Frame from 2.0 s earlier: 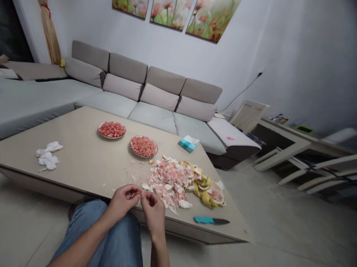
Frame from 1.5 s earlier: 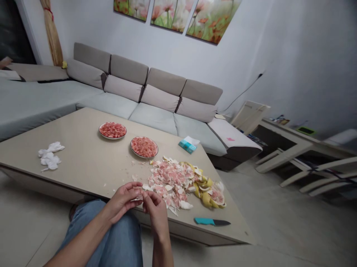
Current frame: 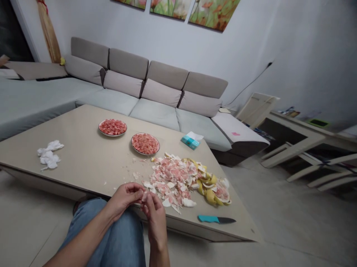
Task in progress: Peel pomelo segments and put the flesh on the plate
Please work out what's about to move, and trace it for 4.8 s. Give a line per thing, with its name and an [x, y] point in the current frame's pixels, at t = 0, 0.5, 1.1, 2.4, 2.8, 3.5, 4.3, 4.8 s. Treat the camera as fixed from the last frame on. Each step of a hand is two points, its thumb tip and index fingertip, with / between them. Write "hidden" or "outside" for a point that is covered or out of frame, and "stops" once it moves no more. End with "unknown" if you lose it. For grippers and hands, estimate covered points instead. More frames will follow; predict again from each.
small pink pomelo segment piece: [143, 197] [143, 198] [145, 200] [138, 186] [142, 174] [145, 158] [141, 157] [141, 158]
left hand: [144, 192]/[145, 190] [142, 191]/[143, 190] [144, 196]/[145, 195] [138, 184]/[140, 178] [147, 177]/[146, 168] [146, 159]/[145, 157] [138, 149]/[142, 154] [135, 148]/[142, 155]
right hand: [149, 194]/[144, 196] [147, 196]/[144, 197] [149, 197]/[145, 200] [160, 185]/[159, 184] [162, 179]/[161, 178] [146, 157]/[146, 160] [151, 155]/[150, 157] [151, 143]/[149, 140]

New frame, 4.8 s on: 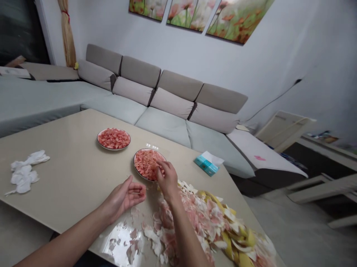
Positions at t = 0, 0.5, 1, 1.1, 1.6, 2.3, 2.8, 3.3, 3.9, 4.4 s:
small pink pomelo segment piece: [142, 193] [143, 193] hidden hidden hidden [147, 196] [149, 197] [148, 197] [156, 190] [166, 179]
left hand: [135, 176]/[144, 187] [142, 186]/[146, 189] [144, 191]/[144, 188] [144, 191]/[144, 188] [149, 196]/[148, 194] [150, 197]/[149, 192] [150, 197]/[148, 193] [150, 197]/[147, 197] [141, 206]/[147, 208] [149, 230]/[146, 219]
right hand: [159, 168]/[155, 163] [160, 187]/[156, 189] [160, 199]/[156, 199] [160, 199]/[157, 200] [164, 181]/[162, 180] [149, 198]/[147, 192] [153, 196]/[150, 197] [152, 199]/[147, 196] [159, 189]/[155, 190] [167, 177]/[164, 176]

